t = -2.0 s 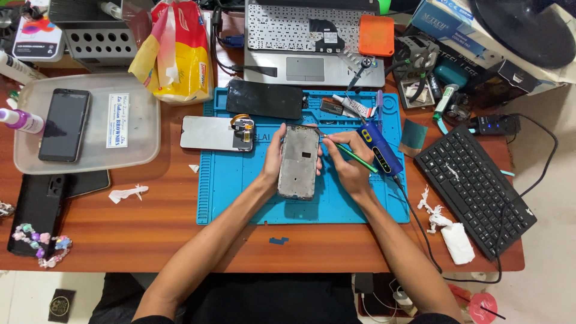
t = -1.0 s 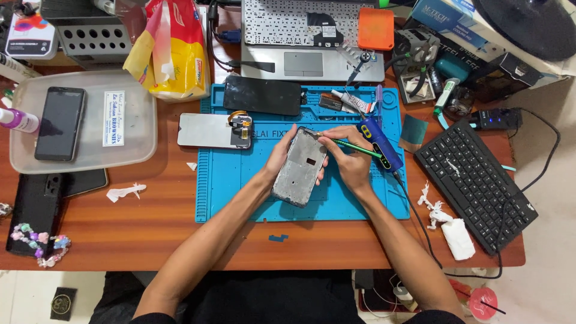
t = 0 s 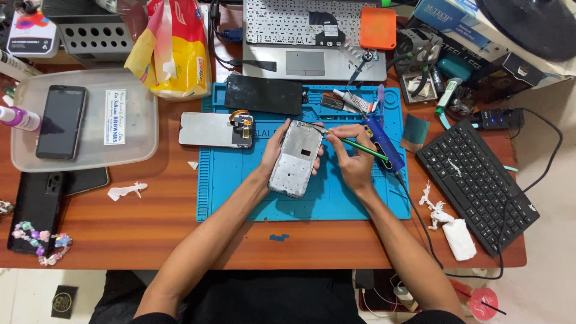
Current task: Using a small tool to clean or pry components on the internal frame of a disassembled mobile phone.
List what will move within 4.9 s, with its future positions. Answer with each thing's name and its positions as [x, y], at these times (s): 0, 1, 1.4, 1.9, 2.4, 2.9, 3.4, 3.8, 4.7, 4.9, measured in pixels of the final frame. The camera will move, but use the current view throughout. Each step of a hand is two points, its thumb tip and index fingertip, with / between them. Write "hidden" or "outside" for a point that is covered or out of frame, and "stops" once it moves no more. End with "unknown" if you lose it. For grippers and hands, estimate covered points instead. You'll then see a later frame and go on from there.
left hand: [288, 119]/[324, 127] [299, 124]/[332, 143] [298, 124]/[334, 145] [294, 123]/[332, 150] [290, 121]/[325, 140] [290, 121]/[325, 137] [295, 123]/[327, 147] [299, 124]/[327, 153] [291, 122]/[331, 153] [294, 121]/[332, 155]

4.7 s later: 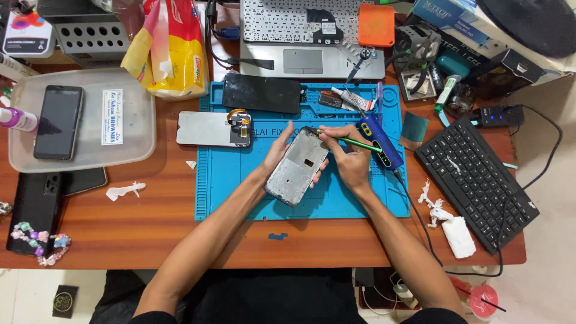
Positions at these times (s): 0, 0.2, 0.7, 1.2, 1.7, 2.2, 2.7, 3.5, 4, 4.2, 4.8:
left hand: [289, 121]/[330, 151] [292, 120]/[330, 153] [288, 117]/[325, 147] [281, 115]/[323, 136] [291, 121]/[331, 140] [294, 122]/[334, 147] [281, 115]/[327, 129] [279, 115]/[326, 131] [292, 121]/[330, 154] [292, 119]/[330, 153] [278, 112]/[325, 128]

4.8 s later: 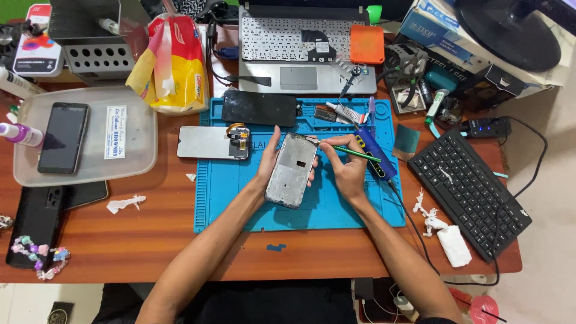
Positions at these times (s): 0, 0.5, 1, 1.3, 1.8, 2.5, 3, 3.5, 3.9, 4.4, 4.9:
green-handled craft knife: [347, 150] [344, 148] [346, 150] [348, 149] [346, 153] [342, 151] [342, 151] [344, 157] [331, 170] [331, 170] [336, 166]
left hand: [275, 126]/[320, 141] [273, 127]/[317, 137] [273, 128]/[317, 138] [274, 130]/[317, 142] [276, 132]/[315, 137] [282, 129]/[323, 156] [286, 133]/[326, 159] [277, 128]/[318, 134] [272, 131]/[313, 130] [275, 132]/[314, 130] [282, 133]/[320, 150]
right hand: [322, 144]/[327, 143] [322, 142]/[326, 142] [323, 143]/[327, 143] [326, 142]/[329, 143] [324, 142]/[328, 146] [321, 145]/[324, 145] [319, 146]/[323, 145] [320, 148]/[328, 150] [313, 153]/[319, 156] stops

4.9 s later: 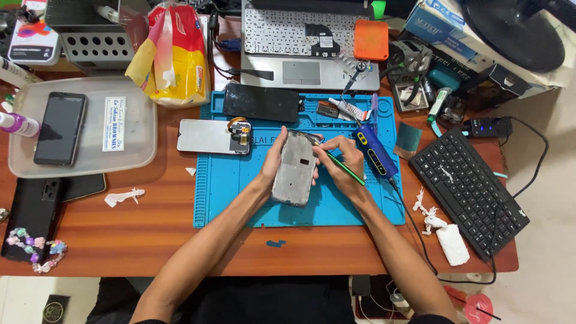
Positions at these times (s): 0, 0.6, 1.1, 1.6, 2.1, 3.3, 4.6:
green-handled craft knife: [338, 163] [348, 152] [352, 146] stops
left hand: [284, 128]/[322, 146] [276, 125]/[321, 151] [281, 125]/[324, 155] [290, 129]/[327, 160] [297, 134]/[325, 165] [296, 131]/[327, 167] [291, 129]/[327, 163]
right hand: [315, 148]/[323, 150] [328, 138]/[329, 132] [327, 141]/[330, 139] [329, 140]/[332, 140] [326, 141]/[332, 142] [330, 137]/[333, 136] [332, 137]/[334, 139]

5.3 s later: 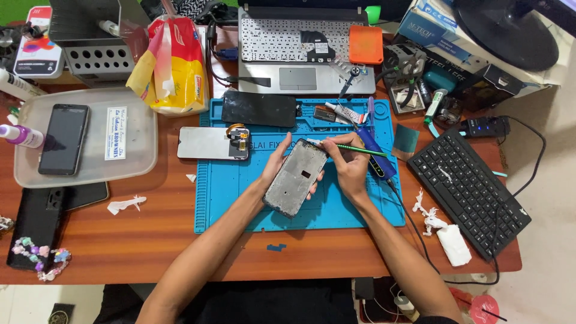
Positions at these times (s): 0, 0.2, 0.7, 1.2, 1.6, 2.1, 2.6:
green-handled craft knife: [347, 148] [345, 149] [344, 151] [334, 154] stops
left hand: [289, 134]/[326, 165] [289, 134]/[326, 166] [285, 130]/[323, 164] [287, 130]/[323, 164] [299, 141]/[327, 172] [304, 147]/[329, 170] [296, 140]/[327, 166]
right hand: [327, 141]/[331, 142] [324, 143]/[328, 142] [330, 139]/[323, 134] [318, 146]/[312, 142] [315, 147]/[315, 152] [313, 147]/[319, 158] [315, 147]/[313, 152]

